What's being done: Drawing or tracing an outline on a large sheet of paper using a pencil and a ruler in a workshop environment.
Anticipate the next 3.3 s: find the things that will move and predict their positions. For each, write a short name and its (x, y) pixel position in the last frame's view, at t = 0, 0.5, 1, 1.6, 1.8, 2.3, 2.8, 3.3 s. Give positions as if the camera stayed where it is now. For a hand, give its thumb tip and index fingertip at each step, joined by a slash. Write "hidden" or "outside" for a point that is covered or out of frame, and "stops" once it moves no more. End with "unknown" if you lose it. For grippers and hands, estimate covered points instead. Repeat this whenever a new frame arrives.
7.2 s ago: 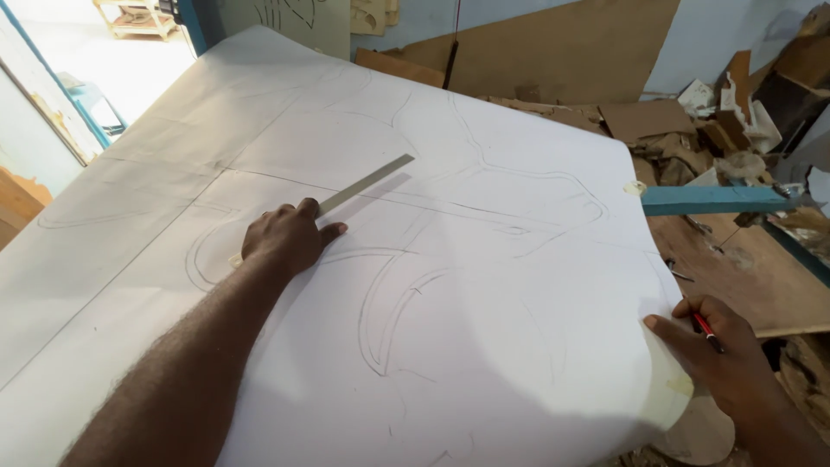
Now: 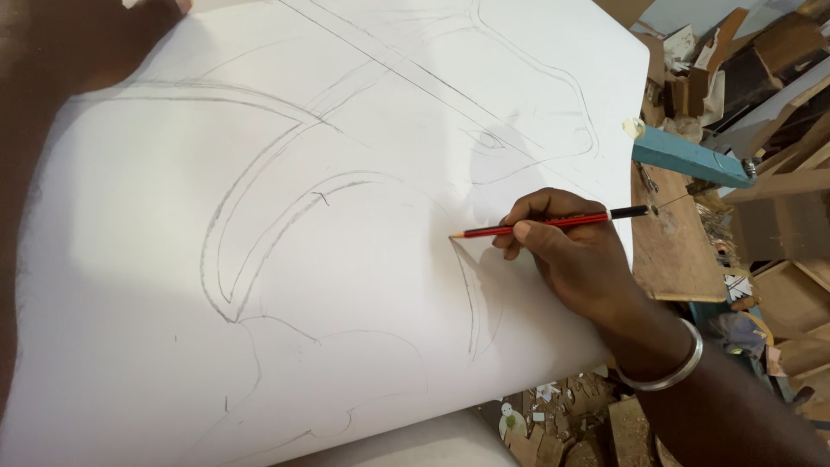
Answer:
red and black pencil: (551, 223) (546, 216) (539, 206) (539, 195) (533, 191) (525, 187) (513, 175) (467, 138)
right hand: (524, 232)/(513, 226) (522, 222)/(511, 219) (517, 211)/(508, 208) (511, 201)/(502, 197) (511, 198)/(501, 194) (505, 193)/(494, 189) (497, 180)/(486, 178) (450, 149)/(440, 143)

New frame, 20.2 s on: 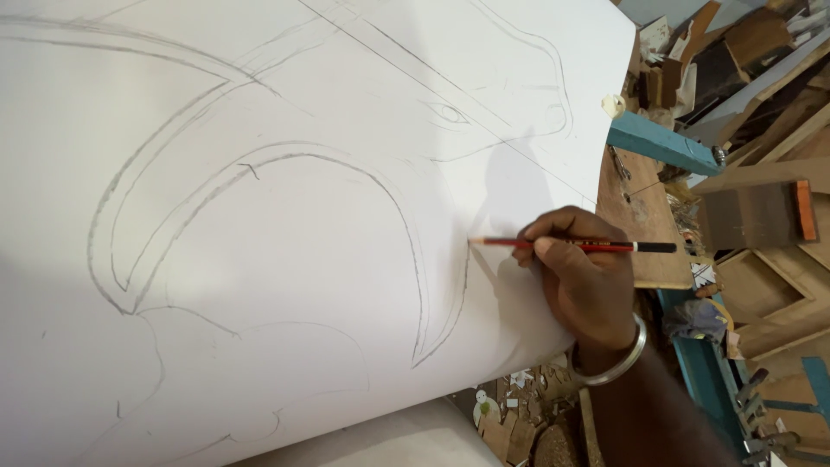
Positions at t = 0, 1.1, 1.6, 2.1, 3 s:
red and black pencil: (573, 244) (569, 210) (568, 203) (557, 201) (547, 203)
right hand: (545, 240)/(531, 231) (542, 208)/(530, 201) (542, 202)/(530, 196) (531, 203)/(521, 196) (523, 203)/(512, 197)

